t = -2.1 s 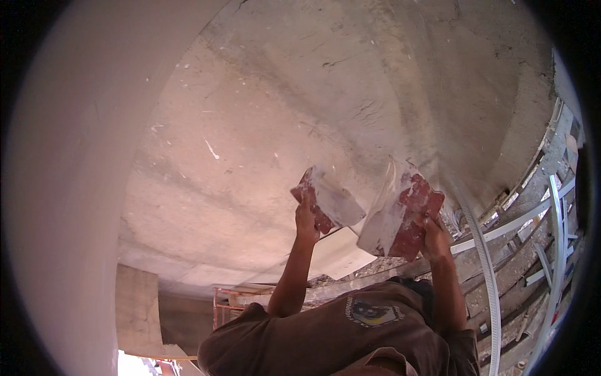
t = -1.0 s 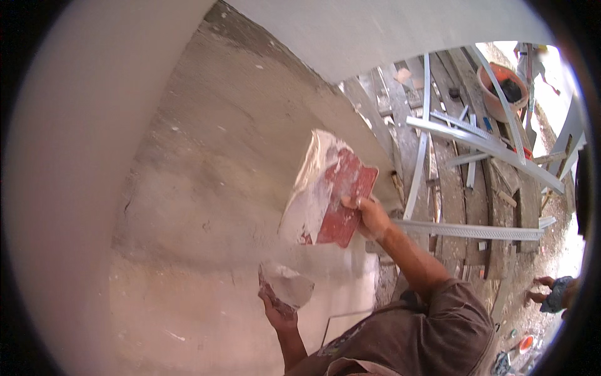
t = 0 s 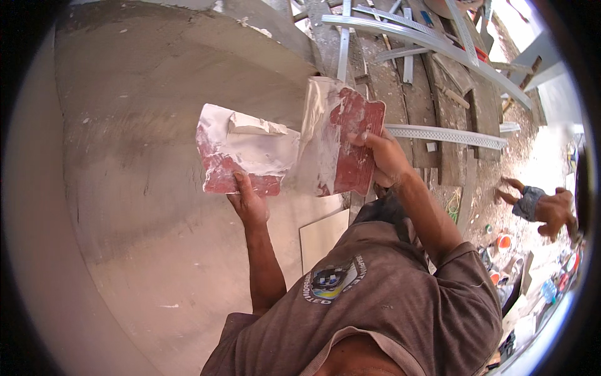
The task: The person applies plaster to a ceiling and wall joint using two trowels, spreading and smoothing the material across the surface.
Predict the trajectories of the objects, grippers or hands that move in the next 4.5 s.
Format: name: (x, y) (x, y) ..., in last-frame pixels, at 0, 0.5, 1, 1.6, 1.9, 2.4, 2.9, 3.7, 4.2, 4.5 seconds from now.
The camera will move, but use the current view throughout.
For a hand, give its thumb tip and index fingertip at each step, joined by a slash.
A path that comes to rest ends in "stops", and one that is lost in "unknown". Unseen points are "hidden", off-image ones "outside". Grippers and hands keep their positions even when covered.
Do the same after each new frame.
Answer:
red plaster trowel: (246, 150) (286, 181) (303, 177) (293, 144) (289, 126) (300, 139) (283, 127) (271, 159) (294, 120) (296, 101)
red plaster trowel: (340, 138) (357, 154) (369, 148) (352, 149) (392, 128) (422, 105) (348, 170) (352, 127) (353, 102) (338, 142)
left hand: (237, 173)/(232, 162) (295, 201)/(300, 190) (294, 188)/(312, 160) (306, 168)/(309, 150) (307, 154)/(308, 143) (292, 161)/(298, 141) (279, 162)/(302, 134) (245, 179)/(253, 145) (267, 132)/(277, 114) (266, 125)/(289, 95)
right hand: (354, 135)/(347, 130) (376, 147)/(365, 141) (386, 148)/(375, 141) (389, 149)/(382, 136) (415, 131)/(408, 123) (433, 132)/(428, 114) (367, 203)/(338, 170) (376, 147)/(358, 117) (392, 157)/(369, 99) (379, 172)/(347, 122)

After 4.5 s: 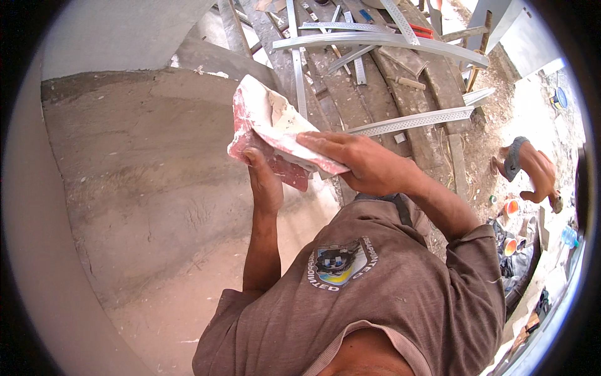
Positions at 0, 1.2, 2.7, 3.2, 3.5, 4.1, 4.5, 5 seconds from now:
red plaster trowel: (266, 127) (268, 147) (264, 147) (272, 158) (249, 138) (246, 134) (216, 134) (225, 133)
red plaster trowel: (302, 150) (319, 118) (339, 182) (296, 150) (304, 168) (263, 97) (291, 105) (266, 112)
left hand: (246, 150)/(261, 123) (228, 139)/(249, 125) (236, 149)/(245, 137) (245, 159)/(252, 143) (221, 145)/(229, 133) (218, 129)/(225, 121) (185, 136)/(196, 126) (211, 141)/(226, 118)
right hand: (343, 166)/(304, 133) (356, 145)/(328, 113) (372, 190)/(339, 180) (340, 164)/(305, 143) (344, 171)/(310, 158) (303, 97)/(274, 91) (326, 107)/(295, 100) (302, 137)/(263, 120)

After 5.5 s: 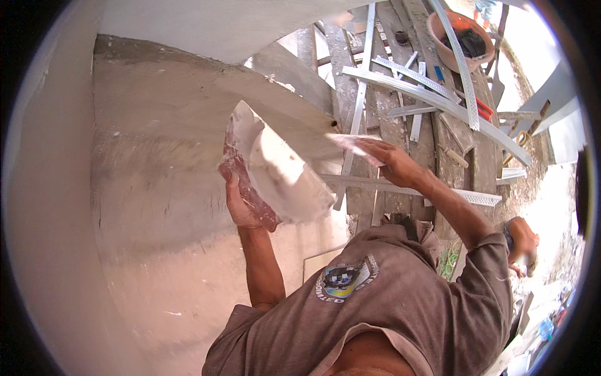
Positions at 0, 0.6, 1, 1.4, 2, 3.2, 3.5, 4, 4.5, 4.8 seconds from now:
red plaster trowel: (270, 172) (284, 151) (282, 145) (273, 141) (257, 194) (267, 219) (269, 208) (269, 223) (270, 225) (272, 232)
red plaster trowel: (355, 146) (330, 140) (314, 152) (321, 176) outside outside outside outside outside (107, 20)
left hand: (232, 170)/(244, 150) (268, 156)/(275, 143) (270, 155)/(286, 151) (248, 155)/(265, 155) (225, 199)/(234, 191) (239, 226)/(248, 218) (241, 216)/(249, 209) (241, 230)/(250, 224) (243, 233)/(251, 225) (245, 236)/(253, 230)
right hand: (373, 161)/(356, 144) (355, 162)/(332, 132) (345, 169)/(316, 147) (354, 183)/(329, 173) outside outside outside (106, 8)/outside (120, 33)/outside (112, 55)/(114, 5)

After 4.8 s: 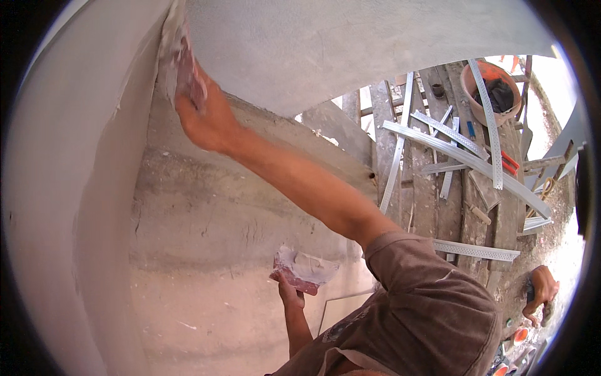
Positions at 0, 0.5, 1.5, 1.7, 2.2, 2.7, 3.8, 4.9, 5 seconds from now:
red plaster trowel: (303, 270) (297, 278) (298, 284) (299, 285) (297, 289) (299, 292) (301, 288) (306, 276) (309, 271)
red plaster trowel: (180, 61) (171, 92) (174, 102) (180, 77) (163, 83) (181, 86) (163, 98) (172, 111) (173, 99)
left hand: (278, 270)/(286, 265) (273, 280)/(280, 275) (273, 287)/(280, 283) (273, 289)/(282, 285) (272, 293)/(280, 289) (274, 297)/(283, 292) (277, 291)/(285, 287) (281, 276)/(292, 271) (283, 273)/(293, 268)
right hand: (185, 98)/(186, 47) (173, 116)/(177, 64) (173, 129)/(174, 85) (176, 102)/(180, 62) (156, 118)/(168, 78) (176, 107)/(179, 76) (160, 129)/(167, 85) (171, 124)/(167, 112) (173, 106)/(169, 102)

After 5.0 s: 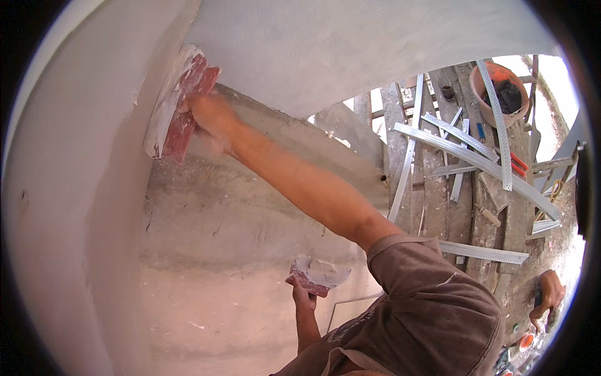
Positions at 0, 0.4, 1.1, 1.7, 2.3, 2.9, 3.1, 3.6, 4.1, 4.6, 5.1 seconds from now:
red plaster trowel: (317, 275) (323, 270) (324, 271) (321, 274) (269, 267) (217, 260) (216, 260) (215, 258) (215, 257) (208, 256) (210, 259)
red plaster trowel: (181, 103) (197, 76) (207, 50) (201, 51) (400, 167) (457, 184) (455, 189) (450, 191) (455, 192) (449, 192) (444, 190)
left hand: (291, 277)/(302, 272) (297, 270)/(308, 264) (298, 273)/(307, 268) (297, 274)/(308, 267) (247, 269)/(250, 268) (199, 254)/(202, 260) (197, 252)/(199, 256) unknown
right hand: (181, 110)/(177, 107) (202, 79)/(197, 72) (201, 72)/(198, 50) (200, 76)/(211, 20) (412, 147)/(399, 138) (467, 182)/(465, 173) (464, 188)/(462, 178) (458, 194)/(457, 181) (462, 196)/(461, 185) (460, 200)/(455, 191) (454, 199)/(451, 191)

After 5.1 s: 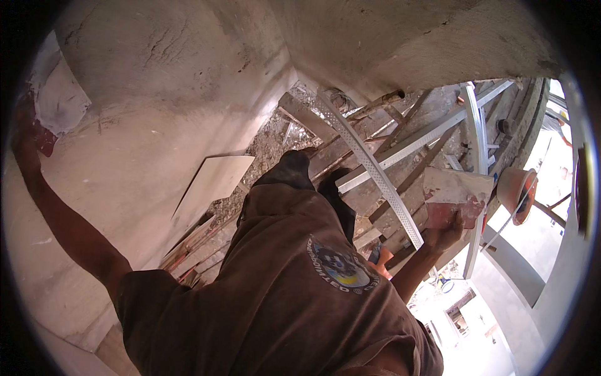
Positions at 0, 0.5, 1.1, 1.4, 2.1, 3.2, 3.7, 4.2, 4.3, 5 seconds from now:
red plaster trowel: (53, 96) (56, 84) (53, 91) (48, 101) (173, 52) (206, 26) hidden hidden hidden hidden
red plaster trowel: (456, 196) (453, 168) (450, 134) (439, 144) (343, 93) (279, 108) (337, 50) hidden hidden hidden
right hand: (459, 218)/(459, 204) (462, 193)/(464, 172) (467, 160)/(464, 142) (455, 166)/(450, 150) (357, 136)/(342, 115) (305, 154)/(273, 90) (371, 65)/(350, 46) unknown

